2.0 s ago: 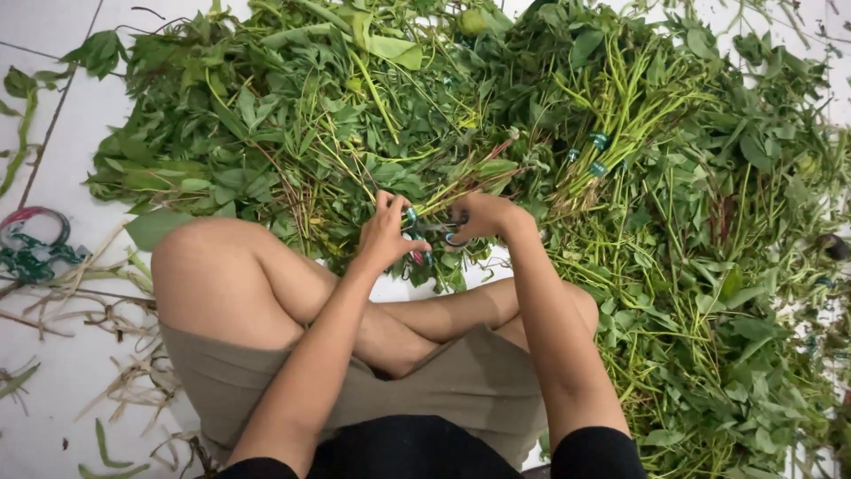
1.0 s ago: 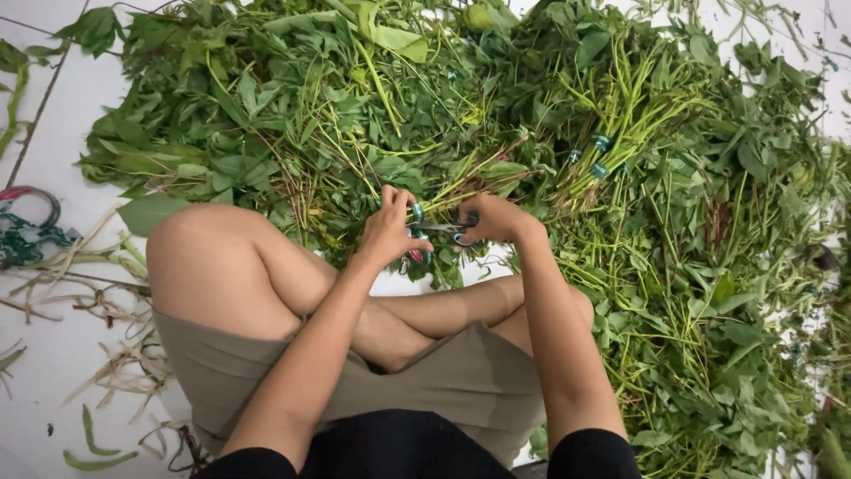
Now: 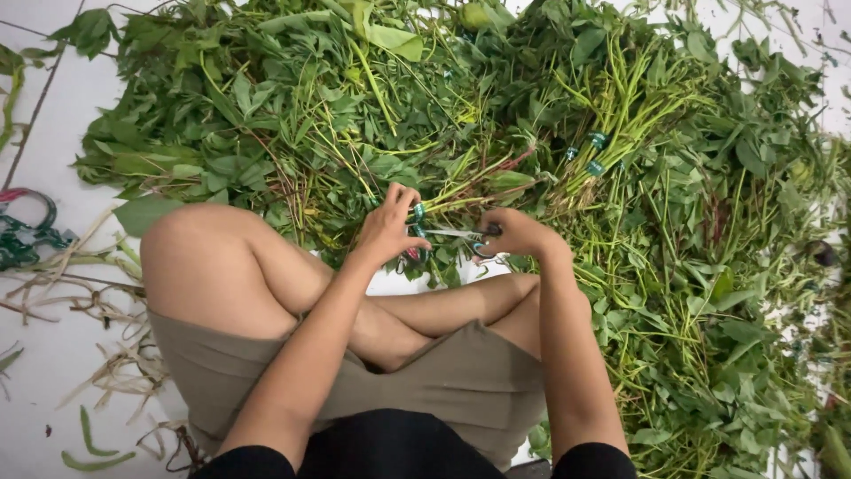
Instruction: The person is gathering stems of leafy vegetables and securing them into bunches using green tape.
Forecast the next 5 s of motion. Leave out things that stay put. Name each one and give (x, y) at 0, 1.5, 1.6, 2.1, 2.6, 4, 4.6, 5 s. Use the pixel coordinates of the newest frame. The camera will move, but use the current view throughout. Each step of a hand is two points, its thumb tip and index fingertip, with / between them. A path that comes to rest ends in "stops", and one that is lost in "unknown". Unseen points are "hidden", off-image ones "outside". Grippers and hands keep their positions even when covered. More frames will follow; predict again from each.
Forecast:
scissors with dark handles: (471, 236) (442, 232) (442, 231) (491, 252) (473, 257) (481, 252) stops
roll of green tape: (416, 249) (418, 251) (418, 251) (418, 258) (453, 251) stops
taped bunch of red-stemmed greens: (480, 181) (485, 182) (485, 180) (473, 175) (465, 176) (476, 162) (474, 152) (539, 124)
left hand: (428, 247)/(415, 205) (429, 248)/(414, 203) (427, 249)/(413, 203) (437, 241)/(404, 198) (425, 214)/(404, 204) (426, 236)/(415, 237) (443, 240)/(429, 196) (455, 224)/(430, 184)
right hand: (480, 255)/(484, 236) (449, 246)/(462, 233) (452, 242)/(463, 232) (484, 264)/(498, 252) (482, 259)/(498, 263) (426, 219)/(439, 218) (433, 208)/(441, 206) (483, 183)/(490, 177)

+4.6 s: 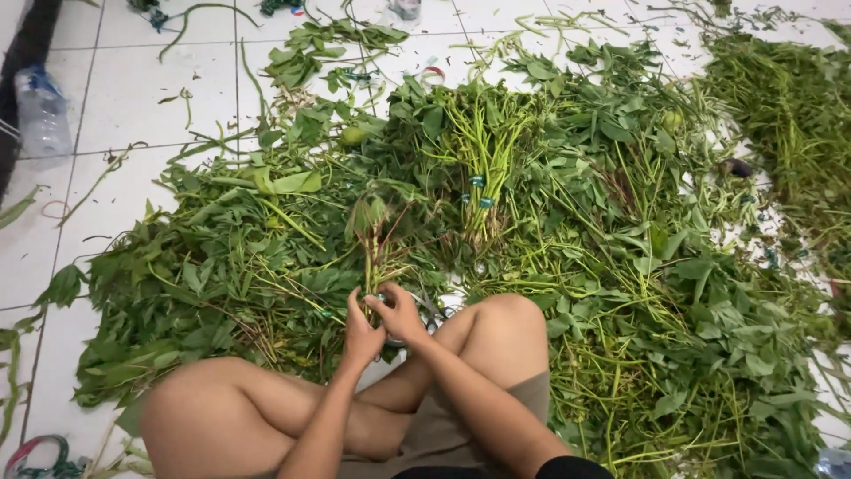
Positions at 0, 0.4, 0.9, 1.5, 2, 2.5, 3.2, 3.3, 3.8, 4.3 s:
taped bunch of red-stemmed greens: (374, 239) (395, 200) (476, 57) (470, 142) stops
loose bunch of leafy stems: hidden hidden hidden hidden (356, 290) (352, 276) (353, 250) (356, 253) (392, 200) (368, 222)
left hand: (387, 321)/(360, 289) (385, 304)/(354, 281) (400, 316)/(381, 295) (371, 307)/(357, 281) (348, 322)/(348, 295) (335, 291)/(332, 294) (361, 303)/(356, 285) (369, 317)/(364, 295) (285, 310)/(271, 328) (260, 323)/(245, 327)
right hand: (365, 299)/(375, 292) (384, 262)/(390, 254) (471, 125)/(477, 120) (411, 245)/(419, 234) (372, 317)/(370, 289) (369, 283)/(364, 252) (360, 270)/(357, 281) (360, 283)/(363, 281) (391, 246)/(387, 245) (368, 264)/(363, 263)

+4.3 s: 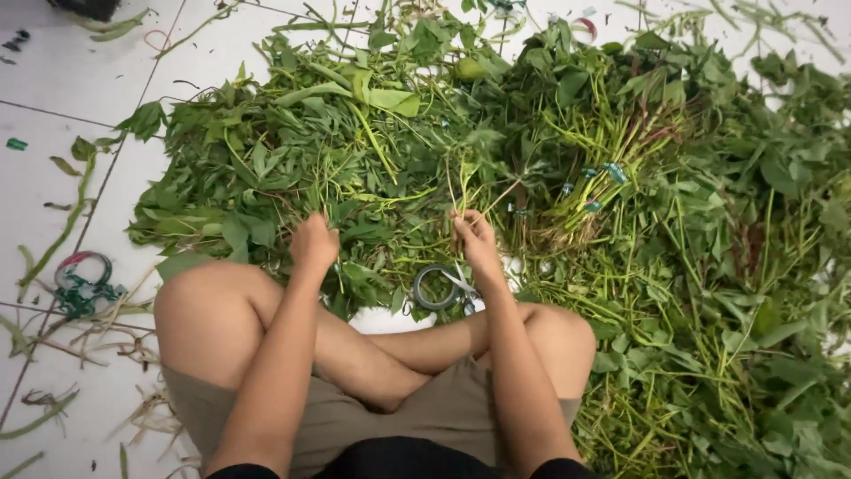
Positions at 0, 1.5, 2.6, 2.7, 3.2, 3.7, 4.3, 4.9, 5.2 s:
loose bunch of leafy stems: (476, 176) (407, 216) (419, 222) (434, 196) (532, 179) (459, 192) (445, 199) (516, 160) (489, 184)
left hand: (334, 230)/(319, 227) (373, 216)/(369, 202) (376, 269)/(376, 265) (378, 279)/(381, 279) (303, 180)/(302, 174) (382, 197)/(374, 195) (431, 234)/(433, 230) (351, 188)/(347, 166) (351, 181)/(341, 182)
right hand: (457, 219)/(453, 215) (433, 249)/(429, 248) (429, 235)/(422, 237) (451, 225)/(434, 223) (524, 199)/(517, 206) (470, 214)/(452, 230) (428, 226)/(430, 229) (494, 212)/(492, 220) (471, 222)/(472, 229)

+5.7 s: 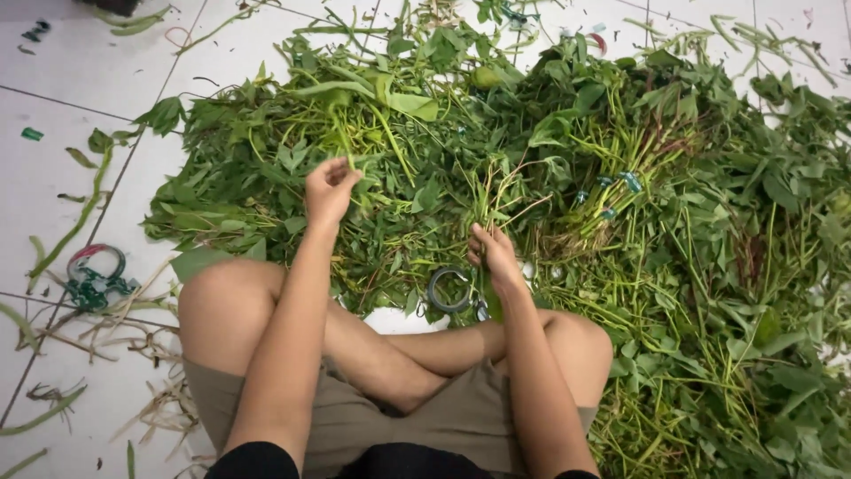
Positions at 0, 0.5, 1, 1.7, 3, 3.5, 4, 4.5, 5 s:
loose bunch of leafy stems: (495, 190) (501, 183) (491, 186) (487, 188) (485, 191) (542, 186) (539, 188) (552, 184) (531, 186)
long bare green stalk: (344, 140) (266, 95) hidden hidden hidden hidden hidden hidden hidden
left hand: (363, 174)/(348, 162) (307, 137)/(288, 117) (334, 246)/(316, 250) (284, 208)/(254, 178) (457, 243)/(457, 218) (429, 240)/(427, 225) (419, 206)/(424, 191) (393, 185)/(390, 171) (409, 198)/(405, 184)
right hand: (476, 225)/(479, 230) (483, 219)/(474, 220) (473, 225)/(472, 222) (470, 227)/(469, 223) (473, 215)/(465, 232) (502, 221)/(496, 220) (516, 212)/(510, 211) (520, 208)/(517, 212) (500, 214)/(501, 227)

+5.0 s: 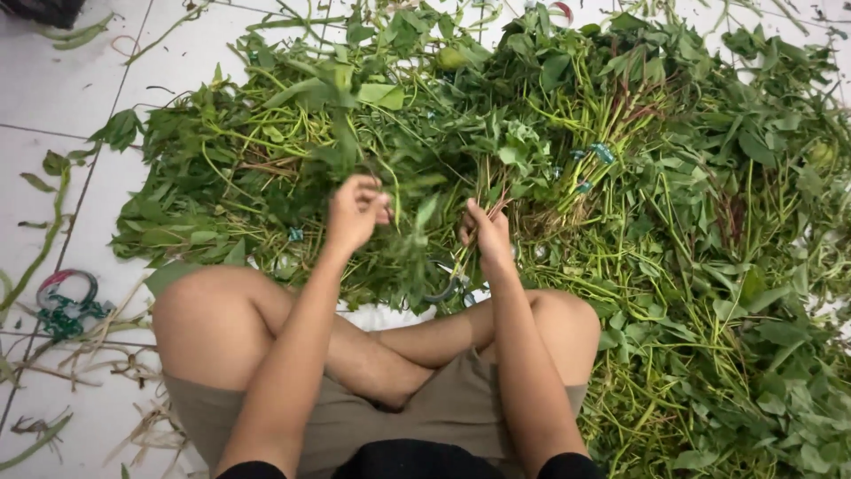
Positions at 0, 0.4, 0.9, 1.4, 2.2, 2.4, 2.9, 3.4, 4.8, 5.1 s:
loose bunch of leafy stems: (500, 170) (444, 177) (440, 183) (453, 180) (430, 187) (444, 185) (465, 174) (470, 154) (527, 102) (636, 35)
left hand: (379, 195)/(374, 181) (402, 209)/(398, 197) (394, 203)/(388, 191) (342, 162)/(340, 151) (417, 212)/(413, 199) (422, 225)/(407, 222) (325, 172)/(331, 177) (388, 215)/(376, 177) (385, 214)/(372, 224) (373, 200)/(363, 229)
right hand: (473, 201)/(475, 214) (407, 243)/(429, 234) (414, 228)/(425, 234) (441, 228)/(439, 230) (414, 248)/(426, 243) (425, 228)/(437, 226) (445, 217)/(454, 214) (447, 222)/(446, 230) (499, 155)/(498, 144) (591, 60)/(610, 35)

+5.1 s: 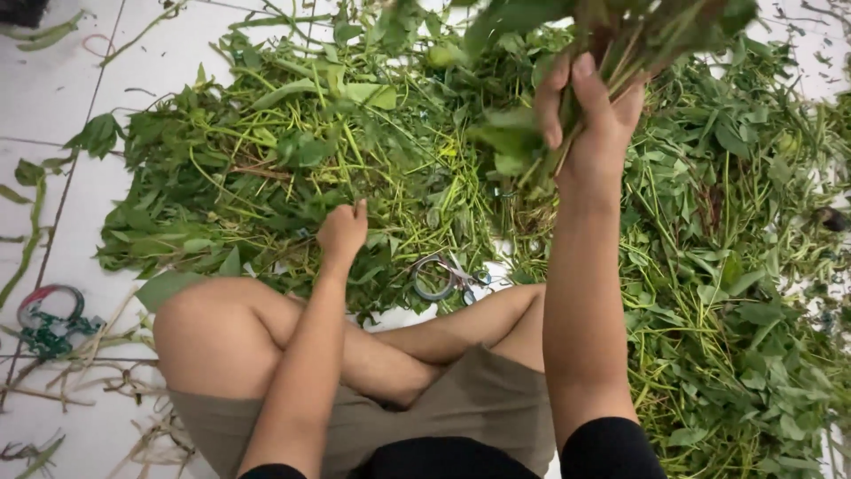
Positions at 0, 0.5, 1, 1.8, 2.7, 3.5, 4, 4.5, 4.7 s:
roll of green tape: (432, 278) (432, 278) (432, 278) (429, 274) (416, 267) (411, 268) (414, 260) (409, 264) (421, 259)
loose bunch of leafy stems: (625, 40) (437, 169) (401, 181) (393, 176) (397, 199) (396, 189) (393, 189) (382, 187) (385, 190)
left hand: (361, 203)/(352, 232) (423, 216)/(413, 240) (406, 219)/(397, 221) (388, 214)/(373, 216) (413, 238)/(404, 250) (398, 233)/(394, 241) (402, 235)/(396, 243) (400, 229)/(390, 241) (407, 243)/(389, 248)
right hand: (583, 63)/(600, 40) (419, 227)/(422, 227) (382, 258)/(395, 245) (418, 297)/(424, 295) (420, 276)/(420, 268) (409, 263)/(409, 245) (398, 275)/(412, 243) (401, 278)/(405, 264) (404, 269)/(413, 262)

